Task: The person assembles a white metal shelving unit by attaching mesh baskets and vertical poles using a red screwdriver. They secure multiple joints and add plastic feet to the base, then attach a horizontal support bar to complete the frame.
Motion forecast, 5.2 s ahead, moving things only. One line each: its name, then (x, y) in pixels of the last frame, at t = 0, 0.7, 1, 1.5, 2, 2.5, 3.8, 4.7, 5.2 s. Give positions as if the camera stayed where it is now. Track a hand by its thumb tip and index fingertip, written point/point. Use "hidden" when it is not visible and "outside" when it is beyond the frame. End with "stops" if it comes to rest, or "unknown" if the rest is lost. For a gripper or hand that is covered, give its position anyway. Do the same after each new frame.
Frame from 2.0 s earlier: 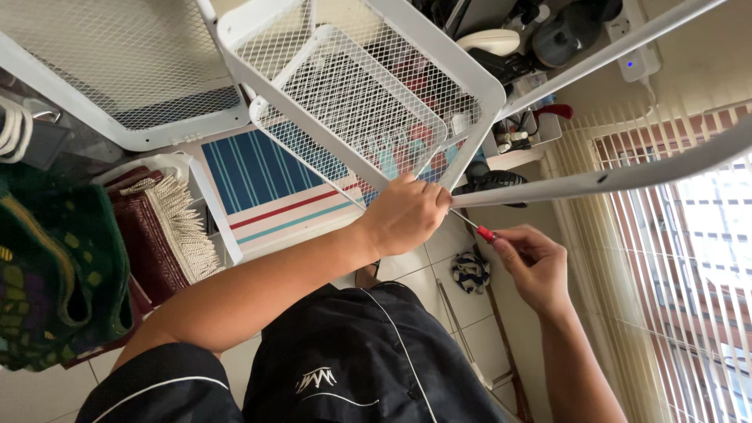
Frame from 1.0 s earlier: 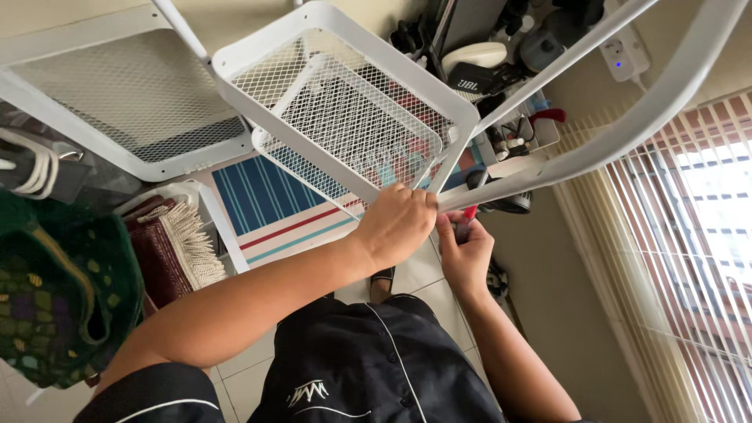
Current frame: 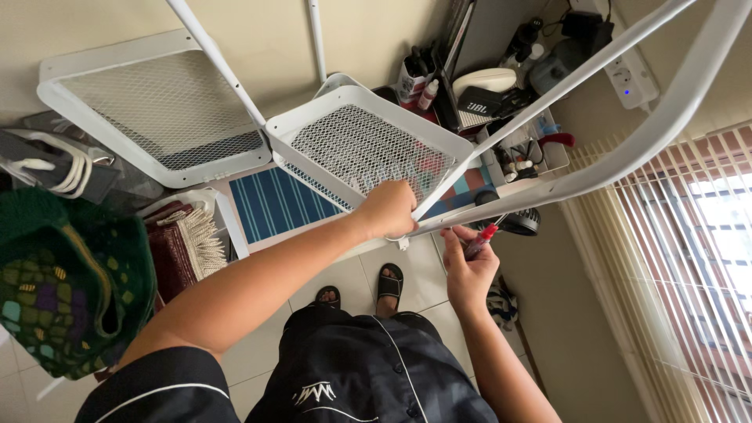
red screwdriver: (488, 233) (484, 235) (479, 243) (456, 280) (452, 312) (427, 268) (404, 269) (401, 282) (395, 275)
white mesh basket: (369, 153) (362, 156) (368, 158) (366, 171) stops
white shelf frame with poles and base basket: (364, 156) (364, 160) (366, 163) (367, 175) stops
small metal screw: hidden hidden hidden hidden (393, 302) (379, 278) (351, 299) (342, 298) (338, 302)
left hand: (414, 228)/(408, 219) (405, 239)/(402, 237) (387, 230)/(389, 231) (392, 240)/(392, 231) (388, 310)/(383, 298) (373, 287)/(371, 277) (342, 308)/(346, 294) (325, 311)/(331, 292) (326, 318)/(328, 302)
right hand: (450, 235)/(452, 232) (455, 236)/(452, 239) (451, 245)/(444, 246) (427, 273)/(429, 272) (400, 304)/(406, 301) (388, 277)/(391, 271) (370, 296)/(366, 301) (353, 301)/(352, 298) (357, 296)/(355, 300)

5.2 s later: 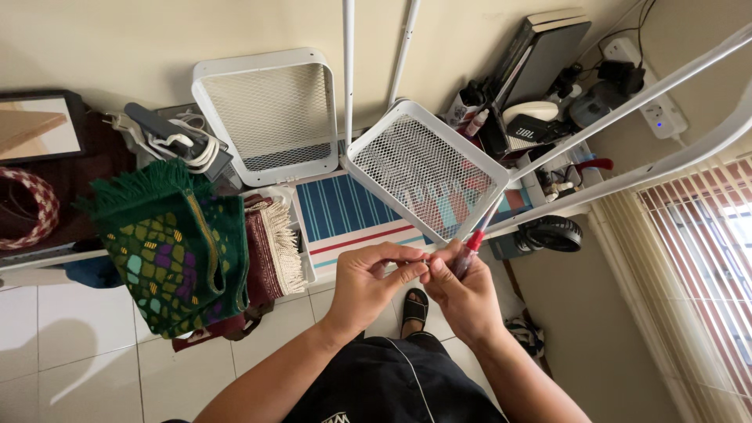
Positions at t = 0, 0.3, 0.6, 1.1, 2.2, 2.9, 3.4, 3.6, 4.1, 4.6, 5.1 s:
red screwdriver: (475, 241) (468, 234) (483, 245) (485, 238) (486, 281) (482, 240) (480, 265) (493, 300) (498, 216) (489, 219) (493, 229)
white mesh basket: (428, 172) (428, 172) (428, 172) (428, 172) (428, 172) (428, 172) (428, 172) (428, 172) (428, 172) (433, 157) (434, 159)
left hand: (421, 269)/(424, 255) (421, 267)/(424, 254) (425, 270)/(426, 256) (428, 265)/(426, 256) (433, 270)/(429, 262) (435, 265)/(442, 256) (434, 275)/(447, 250) (436, 275)/(439, 240) (431, 286)/(429, 273) (405, 211)/(389, 222) (382, 206)/(371, 203)
right hand: (438, 260)/(436, 265) (439, 258)/(436, 264) (440, 261)/(440, 263) (446, 254)/(446, 261) (442, 265)/(455, 266) (449, 262)/(446, 267) (445, 281)/(444, 284) (463, 310)/(454, 300) (484, 217)/(485, 222) (481, 225)/(478, 237) (462, 245)/(469, 215)

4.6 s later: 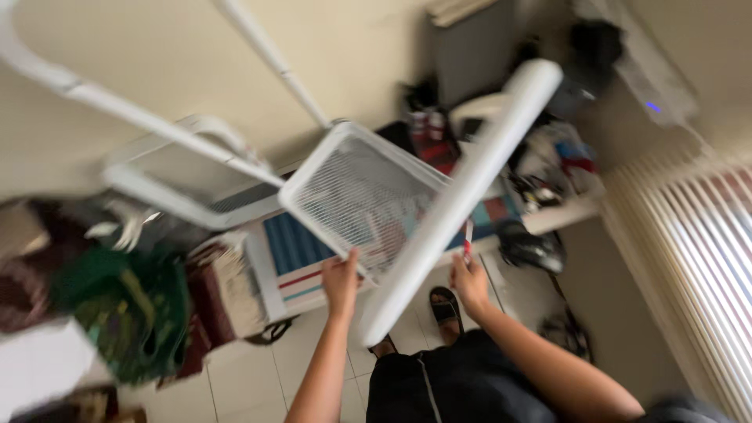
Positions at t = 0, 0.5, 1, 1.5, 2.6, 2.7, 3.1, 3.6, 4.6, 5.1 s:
red screwdriver: (468, 247) (466, 262) (465, 280) (355, 293) (245, 156) (246, 160) (248, 172) (253, 160) (253, 140) (236, 62)
white mesh basket: (364, 200) (353, 209) (212, 306) (40, 202) (139, 200) (150, 179) (145, 154) (127, 166) (79, 173) (74, 160)
white shelf frame with poles and base basket: (374, 209) (372, 215) (367, 201) (367, 201) (367, 201) (367, 201) (367, 201) (367, 201) (367, 201) (360, 189)
left hand: (355, 250)/(346, 258) (323, 250)/(315, 245) (200, 365)/(184, 358) (79, 292)/(58, 291) (118, 203)/(126, 196) (116, 189)/(126, 182) (108, 162)/(112, 152) (66, 164)/(54, 146) (32, 157)/(9, 126) (40, 171)/outside
right hand: (457, 255)/(455, 268) (405, 294)/(418, 258) (440, 292)/(448, 284) (338, 304)/(336, 279) (237, 197)/(249, 185) (242, 192)/(263, 179) (231, 181)/(240, 162) (247, 172)/(249, 165) (231, 143)/(238, 149) (216, 87)/(229, 91)

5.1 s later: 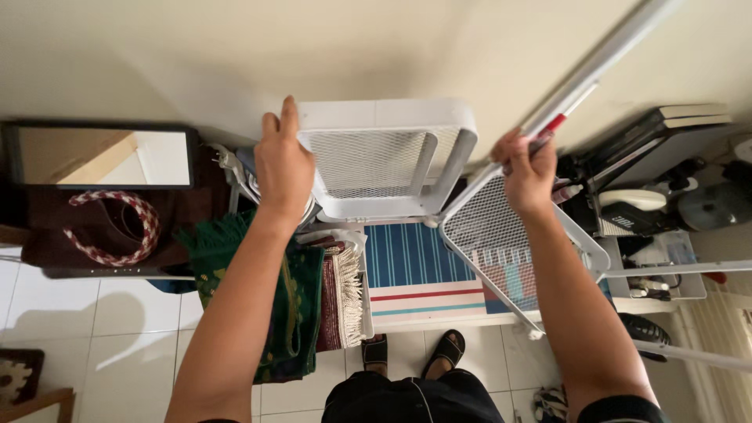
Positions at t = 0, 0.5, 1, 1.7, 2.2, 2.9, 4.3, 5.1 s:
red screwdriver: (553, 125) (550, 131) (548, 125) (455, 189) (444, 162) (432, 263) (608, 348) (600, 344)
white mesh basket: (382, 159) (371, 174) (373, 183) (381, 187) (372, 181) (378, 182) (366, 180) (364, 178)
white shelf frame with poles and base basket: (523, 247) (525, 253) (537, 257) (538, 247) (538, 247) (538, 247) (523, 247) (527, 246)
left hand: (294, 144)/(289, 99) (310, 151)/(302, 115) (314, 159)/(301, 124) (322, 170)/(311, 133) (312, 162)/(304, 145) (322, 158)/(322, 126) (310, 160)/(312, 116) (322, 162)/(310, 122)
right hand: (518, 136)/(514, 140) (517, 144)/(517, 145) (515, 139)/(516, 145) (436, 204)/(459, 185) (431, 178)/(439, 175) (422, 274)/(425, 266) (582, 325)/(593, 335) (566, 329)/(566, 331)

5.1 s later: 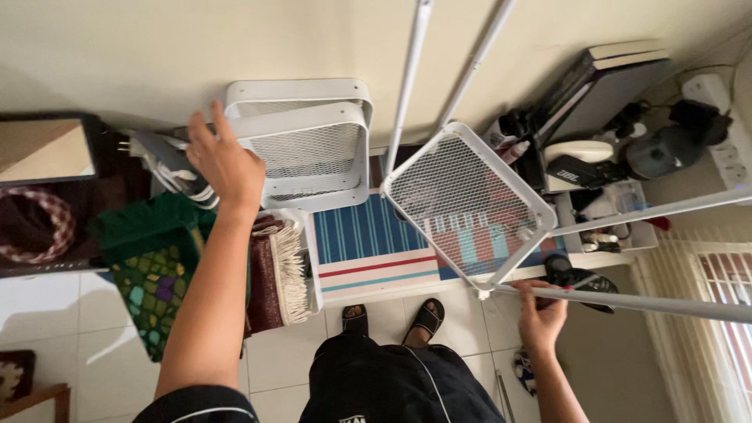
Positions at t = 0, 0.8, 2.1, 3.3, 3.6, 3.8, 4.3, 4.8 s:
red screwdriver: (557, 295) (513, 322) (535, 294) (536, 299) (540, 296) (537, 298) (552, 292) (541, 293)
white shelf frame with poles and base basket: (470, 204) (494, 207) (579, 208) (615, 211) (609, 212) (605, 210) (525, 211) (514, 209)
left hand: (240, 145)/(210, 104) (464, 304)/(463, 287) (520, 265)/(532, 256) (546, 273)/(540, 269) (543, 270)/(536, 267) (544, 271)/(538, 268) (517, 267)/(513, 266) (523, 271)/(519, 264)
right hand: (524, 284)/(524, 286) (493, 317)/(499, 316) (544, 298)/(529, 299) (543, 299)/(541, 309) (542, 303)/(542, 301) (536, 301)/(541, 296) (554, 297)/(556, 293) (534, 303)/(538, 295)

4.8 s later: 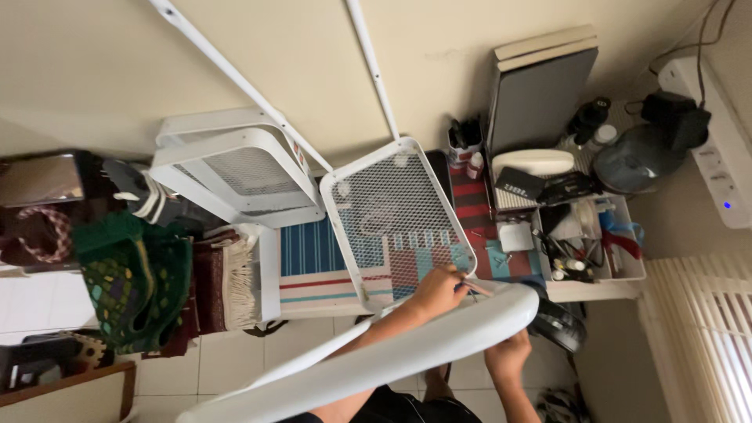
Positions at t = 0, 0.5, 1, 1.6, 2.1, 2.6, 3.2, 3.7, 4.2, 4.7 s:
left hand: (467, 289)/(464, 282) (470, 289)/(467, 284) (470, 287)/(466, 285) (470, 288)/(465, 286) (470, 288)/(465, 287) (471, 287)/(468, 285) (456, 277)/(457, 276) (459, 269)/(456, 270) (459, 271)/(452, 274) (438, 265)/(437, 277)
right hand: (490, 327)/(497, 318) (491, 329)/(499, 318) (486, 323)/(479, 326) (483, 326)/(485, 324) (486, 325)/(474, 326) (487, 322)/(471, 328) (481, 324)/(482, 321) (480, 325)/(477, 328) (480, 327)/(481, 333) (478, 326)/(477, 322)

